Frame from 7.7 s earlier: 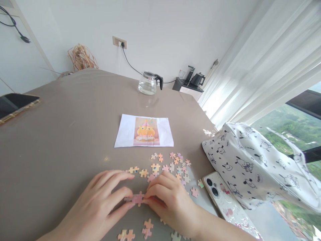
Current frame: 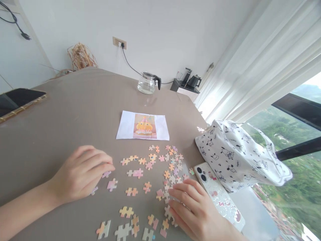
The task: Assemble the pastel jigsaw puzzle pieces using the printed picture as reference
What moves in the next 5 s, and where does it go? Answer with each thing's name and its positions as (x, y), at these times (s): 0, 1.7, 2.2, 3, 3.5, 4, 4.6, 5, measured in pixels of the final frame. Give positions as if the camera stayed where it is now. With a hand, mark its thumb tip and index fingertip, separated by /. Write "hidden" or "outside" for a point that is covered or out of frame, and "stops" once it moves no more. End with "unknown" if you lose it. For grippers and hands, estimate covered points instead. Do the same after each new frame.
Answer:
right hand: (174, 207)/(168, 207) (179, 189)/(178, 189) (175, 187)/(174, 191) (178, 184)/(176, 192) (151, 183)/(155, 193) (149, 183)/(151, 190) (146, 181)/(147, 184) (146, 181)/(143, 181)

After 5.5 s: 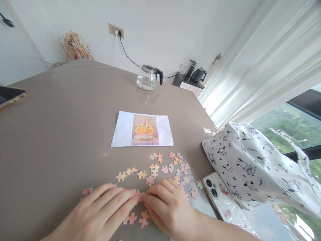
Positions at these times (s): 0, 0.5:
left hand: outside/(140, 199) (124, 206)/(131, 184)
right hand: (147, 203)/(141, 198) (160, 186)/(148, 183)

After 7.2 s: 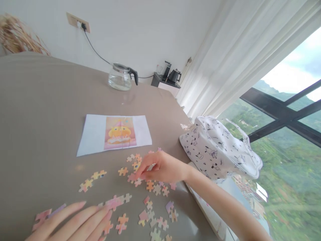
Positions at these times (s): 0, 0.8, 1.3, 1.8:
pale pink and cream puzzle piece: (137, 181) (115, 193) stops
right hand: (143, 175)/(137, 181) (120, 184)/(113, 189) (119, 193)/(114, 193) (122, 187)/(116, 190)

